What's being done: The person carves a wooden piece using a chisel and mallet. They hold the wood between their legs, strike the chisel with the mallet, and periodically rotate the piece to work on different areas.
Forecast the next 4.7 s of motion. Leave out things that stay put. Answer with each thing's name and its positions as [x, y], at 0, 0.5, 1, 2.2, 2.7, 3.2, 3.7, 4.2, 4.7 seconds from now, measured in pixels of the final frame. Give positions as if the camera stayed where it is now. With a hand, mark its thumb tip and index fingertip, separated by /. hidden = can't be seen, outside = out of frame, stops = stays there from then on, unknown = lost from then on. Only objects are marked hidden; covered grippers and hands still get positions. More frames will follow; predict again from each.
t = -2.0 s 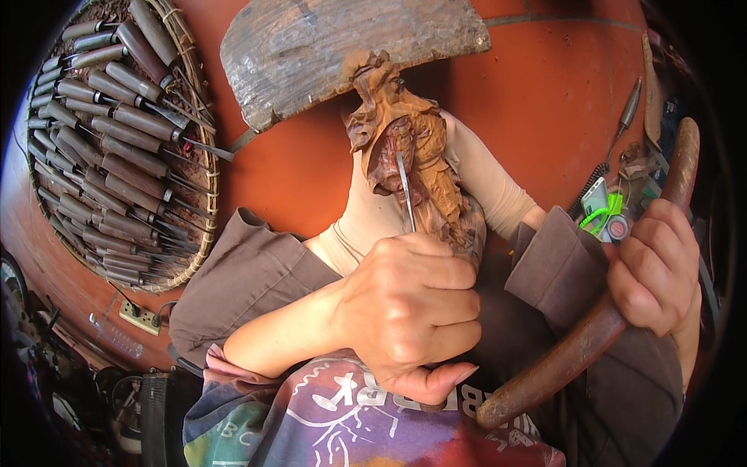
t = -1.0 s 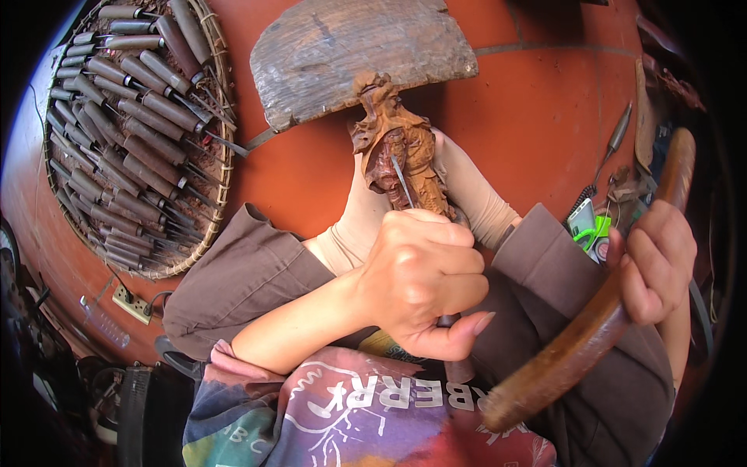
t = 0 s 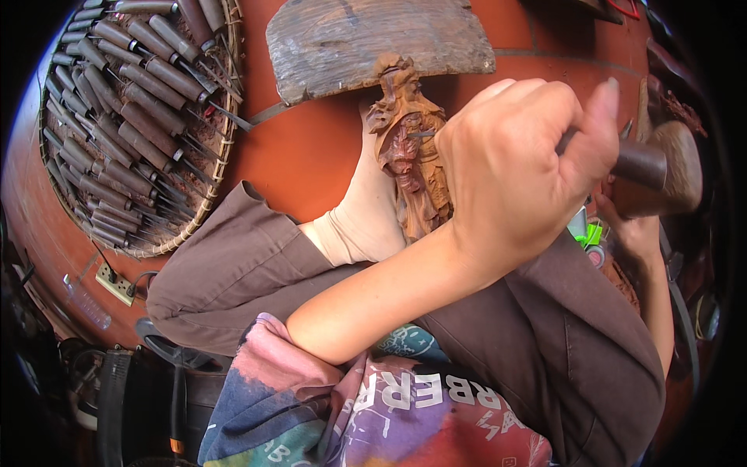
narrow chisel with dark wooden handle: [570, 144] [433, 201] [417, 188] [560, 187] [453, 198] [426, 177] [431, 166] [433, 189] [499, 331]
long wooden mallet stick: [665, 181] [597, 293] [582, 295] [670, 241] [622, 313] [586, 310] [599, 311] [596, 312] [568, 258]
left hand: [640, 141]/[579, 166] [494, 338]/[459, 304] [460, 331]/[438, 289] [599, 149]/[561, 186] [512, 318]/[479, 297] [474, 309]/[452, 274] [493, 278]/[463, 261] [501, 338]/[460, 305] [499, 362]/[498, 306]
right hand: [602, 200]/[610, 178] [588, 241]/[599, 229] [581, 265]/[595, 240] [609, 195]/[622, 188] [596, 232]/[610, 222] [588, 285]/[597, 247] [595, 242]/[621, 253] [597, 251]/[615, 264] [566, 246]/[570, 243]

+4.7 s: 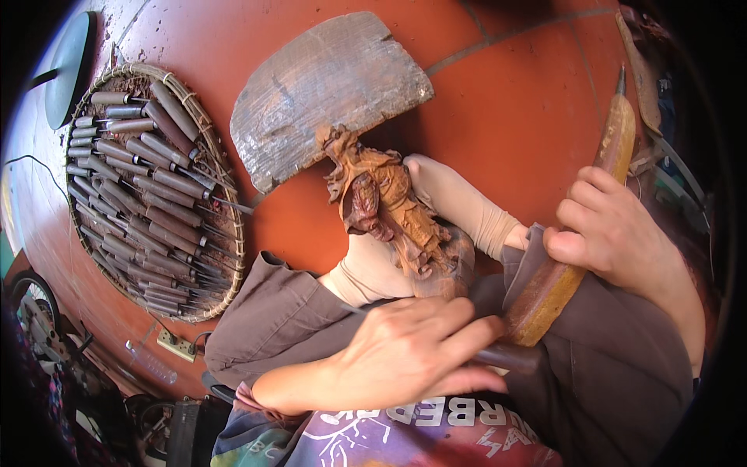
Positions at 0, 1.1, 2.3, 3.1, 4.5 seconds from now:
narrow chisel with dark wooden handle: [490, 354] [387, 250] [390, 243] [386, 236] [414, 375]
long wooden mallet stick: [568, 259] [591, 325] [595, 319] [600, 318] [615, 323]
left hand: [494, 383]/[487, 330] [479, 388]/[429, 330] [470, 385]/[432, 321] [499, 373]/[446, 313] [435, 354]/[400, 328]
right hand: [565, 247]/[567, 243] [572, 277]/[604, 274] [579, 275]/[603, 263] [589, 278]/[613, 274] [602, 228]/[631, 256]

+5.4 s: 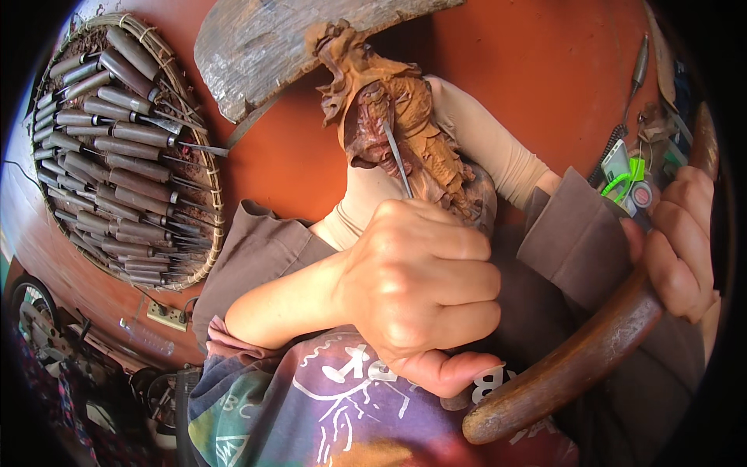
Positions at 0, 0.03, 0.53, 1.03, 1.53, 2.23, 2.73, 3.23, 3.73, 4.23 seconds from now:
narrow chisel with dark wooden handle: [406, 187] [404, 186] [346, 201] [397, 180] [394, 195] [373, 198] [313, 193] [539, 206] [251, 212] [273, 165]
long wooden mallet stick: [633, 306] [632, 304] [630, 302] [630, 300] [628, 299] [626, 300] [622, 298] [642, 241] [616, 239] [615, 246]
left hand: [470, 359]/[441, 303] [470, 356]/[440, 301] [464, 379]/[415, 307] [467, 348]/[428, 287] [468, 362]/[422, 297] [489, 375]/[431, 304] [492, 353]/[439, 230] [520, 244]/[539, 158] [46, 262]/[149, 356] [72, 221]/[162, 293]
right hand: [631, 222]/[656, 243] [629, 220]/[655, 240] [633, 220]/[653, 233] [634, 220]/[652, 233] [624, 220]/[649, 234] [624, 216]/[648, 235] [622, 222]/[644, 233] [614, 198]/[636, 181] [613, 208]/[623, 182] [612, 206]/[624, 178]

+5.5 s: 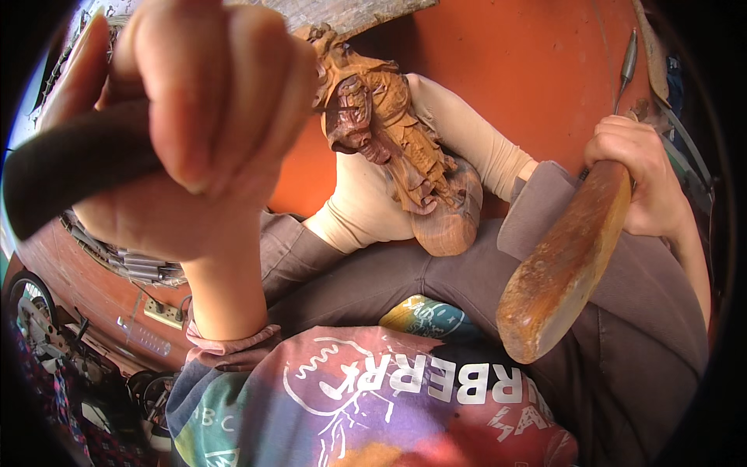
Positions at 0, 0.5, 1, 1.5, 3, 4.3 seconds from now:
narrow chisel with dark wooden handle: [128, 138] [337, 210] [388, 180] [397, 179] [372, 145] [234, 215]
long wooden mallet stick: [584, 233] [640, 265] [627, 263] [628, 262] [623, 344] [624, 262]
left hand: [124, 24]/[141, 193] [489, 345]/[478, 278] [484, 329]/[431, 299] [490, 328]/[439, 295] [477, 299]/[426, 277] [417, 251]/[389, 121]
right hand: [598, 200]/[603, 166] [604, 211]/[633, 198] [619, 254]/[620, 208] [607, 226]/[627, 204] [658, 234]/[691, 279] [642, 245]/[646, 205]

